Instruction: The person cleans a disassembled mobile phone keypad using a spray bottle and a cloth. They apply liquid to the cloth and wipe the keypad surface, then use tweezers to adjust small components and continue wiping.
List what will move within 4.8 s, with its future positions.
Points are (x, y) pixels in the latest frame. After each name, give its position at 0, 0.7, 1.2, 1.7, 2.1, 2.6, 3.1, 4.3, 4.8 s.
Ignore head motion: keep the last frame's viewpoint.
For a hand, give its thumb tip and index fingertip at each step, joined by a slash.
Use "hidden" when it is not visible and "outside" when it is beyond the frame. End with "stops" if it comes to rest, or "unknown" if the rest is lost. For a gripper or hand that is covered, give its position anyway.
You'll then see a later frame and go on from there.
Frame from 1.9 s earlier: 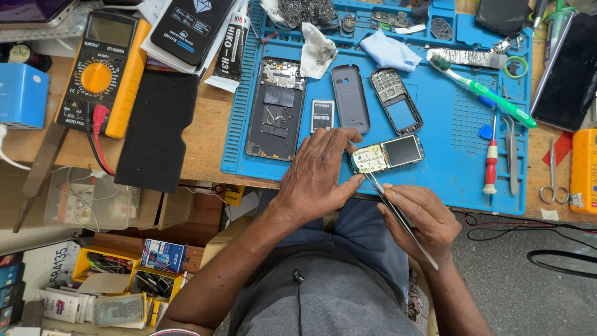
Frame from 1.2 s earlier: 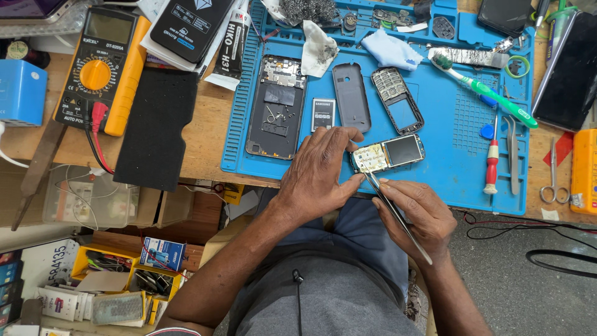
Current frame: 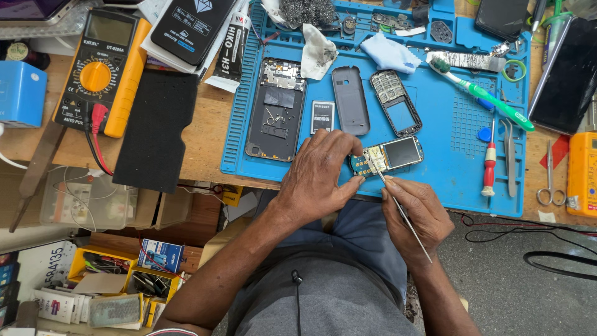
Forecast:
long metal tweezers: (400, 210) (407, 212) (412, 212) (427, 207) (440, 209) (520, 187) (526, 154) (515, 165) (515, 162)
white keypad dome sheet: (375, 159) (375, 157) (376, 156) (385, 153) (393, 153) (455, 132) (446, 129) (454, 127) (459, 128)
left hand: (361, 182)/(357, 153) (363, 182)/(360, 164) (364, 182)/(358, 166) (364, 179)/(361, 164) (362, 180)/(358, 166) (363, 178)/(362, 155) (396, 165)/(412, 141) (433, 113)/(476, 90) (436, 117)/(490, 98)
right hand: (382, 190)/(387, 181) (386, 189)/(392, 179) (391, 188)/(397, 180) (406, 182)/(413, 175) (417, 182)/(424, 175) (498, 161)/(500, 153) (491, 141)/(491, 130) (485, 149)/(494, 134) (486, 146)/(494, 133)

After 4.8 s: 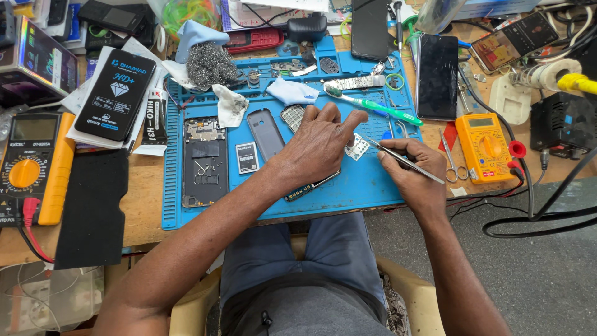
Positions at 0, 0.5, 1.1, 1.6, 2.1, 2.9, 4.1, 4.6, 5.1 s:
long metal tweezers: (406, 161) (415, 163) (413, 180) (385, 197) (340, 256) (354, 240) (354, 224) stops
left hand: (336, 143)/(366, 119) (336, 141)/(361, 117) (348, 135)/(357, 109) (322, 167)/(329, 151) (272, 278)/(266, 265) (306, 230)/(306, 218) (228, 269)/(224, 265) (264, 238)/(258, 222) (276, 213)/(266, 183)
right hand: (381, 155)/(383, 143) (396, 157)/(398, 144) (393, 164)/(393, 153) (351, 179)/(365, 181) (315, 270)/(322, 256) (340, 230)/(332, 209) (334, 219)/(333, 203) stops

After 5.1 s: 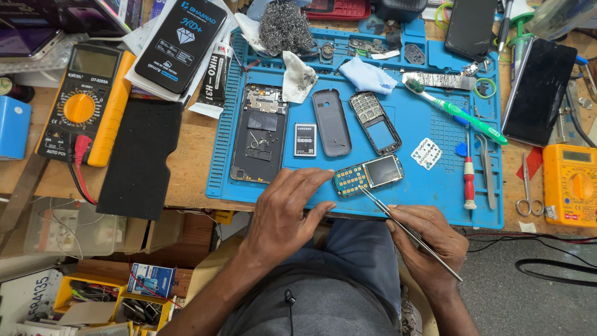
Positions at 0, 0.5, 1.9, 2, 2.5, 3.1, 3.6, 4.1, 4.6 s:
long metal tweezers: (411, 234) (409, 233) (410, 233) (408, 233) (414, 234) (413, 232) (422, 229) (554, 179) (473, 144)
left hand: (331, 205)/(329, 172) (343, 203)/(339, 168) (341, 201)/(338, 165) (341, 201)/(338, 165) (343, 201)/(340, 167) (344, 202)/(338, 167) (343, 200)/(338, 165) (344, 201)/(341, 163) (290, 83)/(298, 63)
right hand: (389, 224)/(393, 210) (386, 224)/(391, 208) (387, 224)/(394, 207) (384, 223)/(391, 208) (390, 222)/(396, 208) (390, 221)/(394, 207) (397, 219)/(403, 204) (505, 179)/(519, 155) (467, 167)/(477, 143)

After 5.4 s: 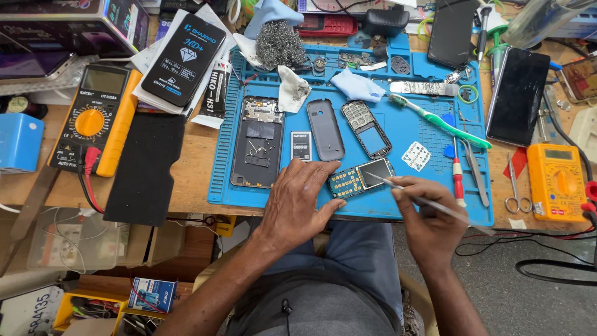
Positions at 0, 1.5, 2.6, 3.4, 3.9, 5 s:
long metal tweezers: (429, 203) (408, 209) (414, 205) (416, 199) (411, 203) (413, 208)
right hand: (397, 192)/(408, 187) (376, 197)/(382, 193) (379, 196)/(385, 189) (382, 192)/(390, 186) (379, 195)/(385, 190) (378, 200)/(385, 195)

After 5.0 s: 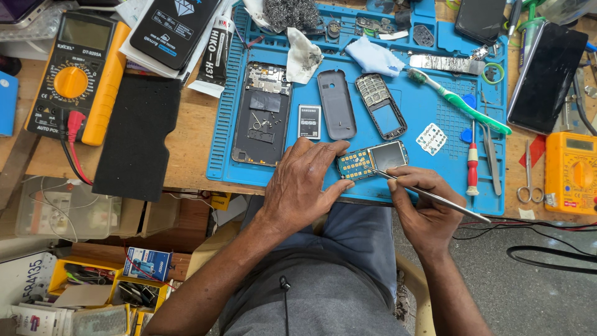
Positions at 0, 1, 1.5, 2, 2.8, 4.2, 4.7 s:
long metal tweezers: (432, 196) (435, 201) (429, 201) (430, 202) (426, 198) (423, 192) (443, 191)
right hand: (393, 185)/(402, 180) (398, 187)/(406, 186) (391, 188)/(399, 187) (391, 186)/(399, 185) (390, 182)/(399, 180) (388, 181)/(395, 175) (410, 179)/(422, 176)

